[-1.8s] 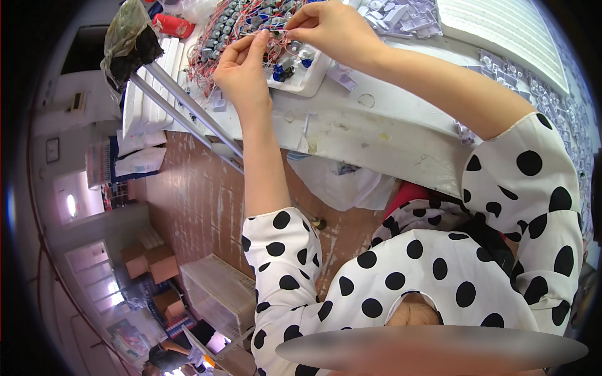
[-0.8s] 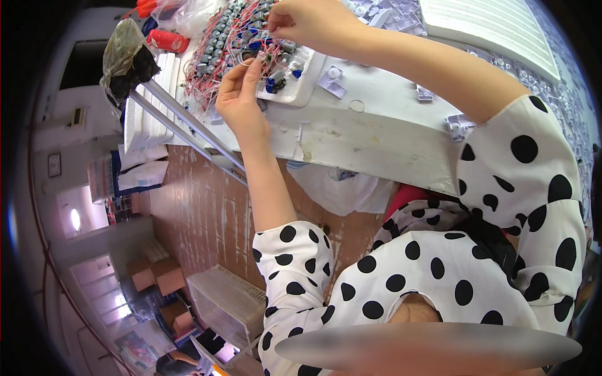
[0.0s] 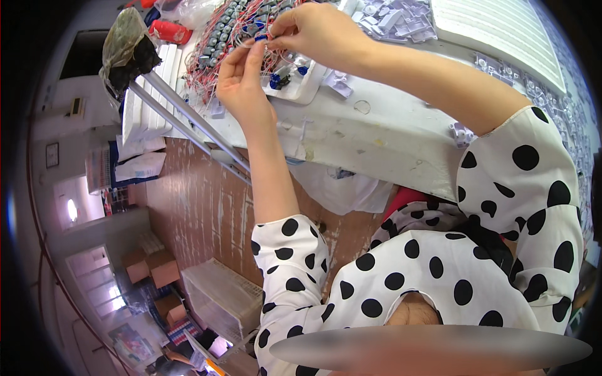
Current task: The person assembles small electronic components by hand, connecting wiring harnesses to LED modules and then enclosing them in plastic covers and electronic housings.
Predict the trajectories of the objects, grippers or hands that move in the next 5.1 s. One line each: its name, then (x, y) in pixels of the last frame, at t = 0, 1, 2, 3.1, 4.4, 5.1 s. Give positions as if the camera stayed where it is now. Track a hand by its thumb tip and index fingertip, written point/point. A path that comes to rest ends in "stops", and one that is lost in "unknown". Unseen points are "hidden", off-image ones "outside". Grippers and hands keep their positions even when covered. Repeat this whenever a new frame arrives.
grey motor with blue cap, wires and speaker: (261, 39) (262, 42) (281, 41) (283, 49) (281, 37) (300, 72)
left hand: (256, 46)/(248, 40) (265, 47)/(260, 34) (287, 48)/(278, 36) (288, 54)/(277, 49) (264, 58)/(261, 55) (287, 81)/(266, 51)
right hand: (275, 45)/(281, 40) outside (349, 86)/(341, 83) (292, 37)/(276, 31) (284, 45)/(274, 24) outside

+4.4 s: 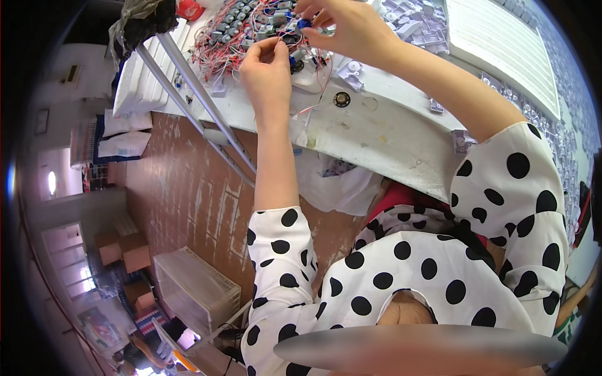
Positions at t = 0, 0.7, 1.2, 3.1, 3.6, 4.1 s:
grey motor with blue cap, wires and speaker: (305, 24) (350, 52) (361, 61) hidden (532, 203) (494, 167)
left hand: (283, 42)/(279, 39) (312, 64)/(299, 32) (339, 57)/(329, 40) (482, 143)/(493, 131) (510, 202)/(523, 169) (482, 177)/(496, 153)

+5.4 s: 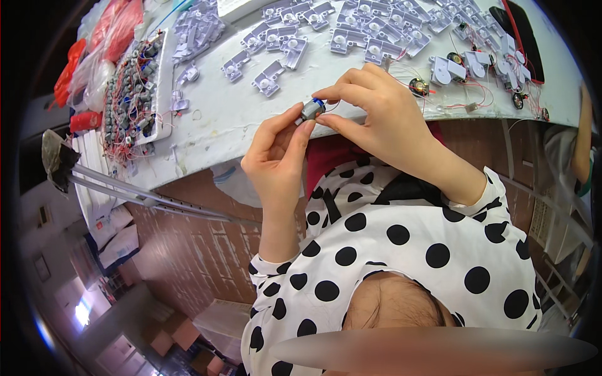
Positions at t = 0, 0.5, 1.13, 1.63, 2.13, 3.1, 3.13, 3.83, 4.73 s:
grey motor with blue cap, wires and speaker: (312, 109) (318, 114) (323, 125) (346, 130) (354, 123) (317, 106) (317, 105) (320, 106) (307, 105)
white plastic housing half: (383, 52) (383, 52) (383, 52) (383, 52) (365, 75) (301, 118) (302, 119) (300, 110) (300, 110)
left hand: (308, 124)/(297, 104) (310, 133)/(303, 111) (314, 136)/(307, 113) (364, 71)/(380, 42) (356, 90)/(356, 65) (309, 133)/(298, 105) (310, 133)/(299, 104) (250, 134)/(241, 126) (209, 118)/(208, 109)
right hand: (328, 117)/(327, 99) (335, 124)/(327, 105) (338, 132)/(321, 112) (360, 146)/(347, 123) (366, 137)/(359, 114) (329, 112)/(321, 98) (330, 113)/(321, 98) (337, 110)/(324, 98) (333, 114)/(320, 102)

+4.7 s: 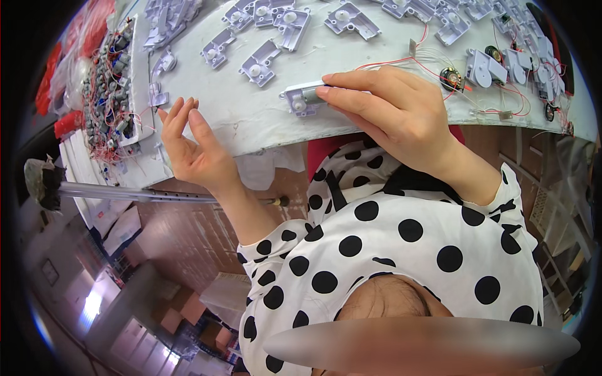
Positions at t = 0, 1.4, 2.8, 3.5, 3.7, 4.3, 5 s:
grey motor with blue cap, wires and speaker: (314, 94) (327, 85) (320, 87) (325, 82) (319, 86) stops
white plastic cover: (166, 62) (166, 62) (166, 62) (172, 74) (216, 106) (232, 98) (277, 97)
left hand: (194, 113)/(191, 103) (201, 113)/(201, 103) (141, 109)/(130, 106) (175, 94)/(173, 89) (194, 126)/(192, 119) (235, 123)/(223, 106) (280, 125)/(260, 103)
right hand: (346, 104)/(332, 91) (349, 94)/(339, 77) (342, 95)/(336, 79) (344, 95)/(338, 79) (341, 95)/(331, 78) (335, 91)/(328, 75) (347, 91)/(347, 85)

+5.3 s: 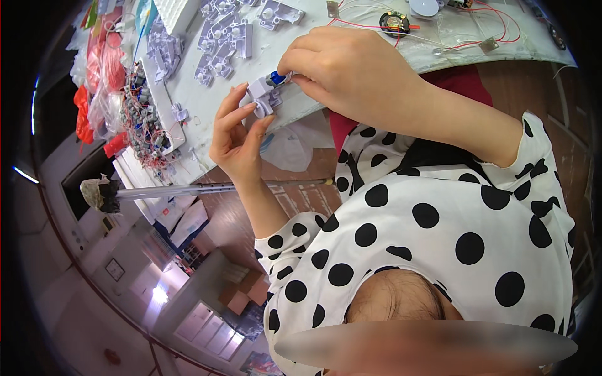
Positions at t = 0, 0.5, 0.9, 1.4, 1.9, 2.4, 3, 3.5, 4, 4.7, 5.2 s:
grey motor with blue cap, wires and speaker: (275, 78) (275, 77) (264, 85) (265, 89) (268, 82) (284, 101) (301, 79) (379, 25) (407, 10) (407, 5) (405, 4)
white plastic housing half: (271, 98) (268, 101) (267, 98) (267, 99) (267, 93) (277, 111) (295, 88) (369, 37) (397, 27) (398, 21) (385, 24)
white plastic cover: (261, 95) (266, 90) (264, 94) (265, 94) (264, 88) (274, 105) (292, 84) (366, 33) (396, 23) (396, 17) (386, 18)
white plastic housing half: (279, 13) (279, 13) (279, 13) (279, 13) (279, 13) (279, 13) (279, 13) (279, 13) (279, 13) (281, 61) (244, 89)
left hand: (272, 117)/(249, 104) (272, 115)/(262, 103) (274, 118)/(270, 102) (285, 115)/(275, 98) (282, 107)/(272, 89) (294, 113)/(273, 108) (302, 98)/(295, 85) (375, 61)/(378, 39) (350, 13)/outside (285, 86)/(278, 81) (274, 95)/(264, 92)
right hand: (308, 77)/(307, 72) (311, 82)/(310, 77) (295, 89)/(285, 82) (306, 94)/(304, 88) (299, 76)/(279, 68) (301, 108)/(278, 92) (326, 84)/(304, 70) (416, 38)/(391, 19) (433, 29)/(412, 8) (437, 25)/(416, 2) (325, 101)/(292, 96)

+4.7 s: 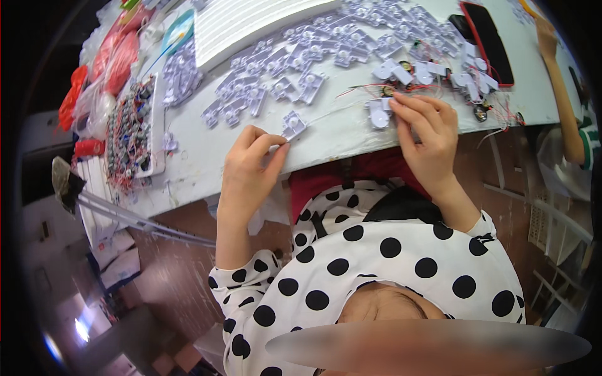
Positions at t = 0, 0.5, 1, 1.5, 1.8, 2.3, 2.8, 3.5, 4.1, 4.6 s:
white plastic housing half: (293, 125) (256, 139) (245, 140) (254, 142) (263, 144) (260, 143) (266, 143) stops
white plastic housing half: (169, 143) (169, 143) (169, 143) (169, 143) (171, 140) (192, 116) stops
grey motor with blue cap and wires: hidden hidden hidden hidden hidden hidden hidden (144, 163) (146, 151) (133, 151)
left hand: (286, 146)/(282, 141) (277, 150)/(269, 146) (167, 157)/(166, 155) (159, 150)/(150, 143) (182, 143)/(165, 130) (199, 125)/(182, 102) (136, 138)/(133, 132) (130, 151)/(126, 143) (150, 162)/(145, 156) (142, 158)/(136, 154)
right hand: (402, 119)/(394, 103) (317, 163)/(298, 153) (284, 142)/(273, 133) (280, 144)/(268, 130) (291, 142)/(280, 130) (285, 142)/(272, 130) (298, 138)/(270, 123) (274, 186)/(244, 186) (163, 141)/(156, 141) (138, 130)/(136, 127)

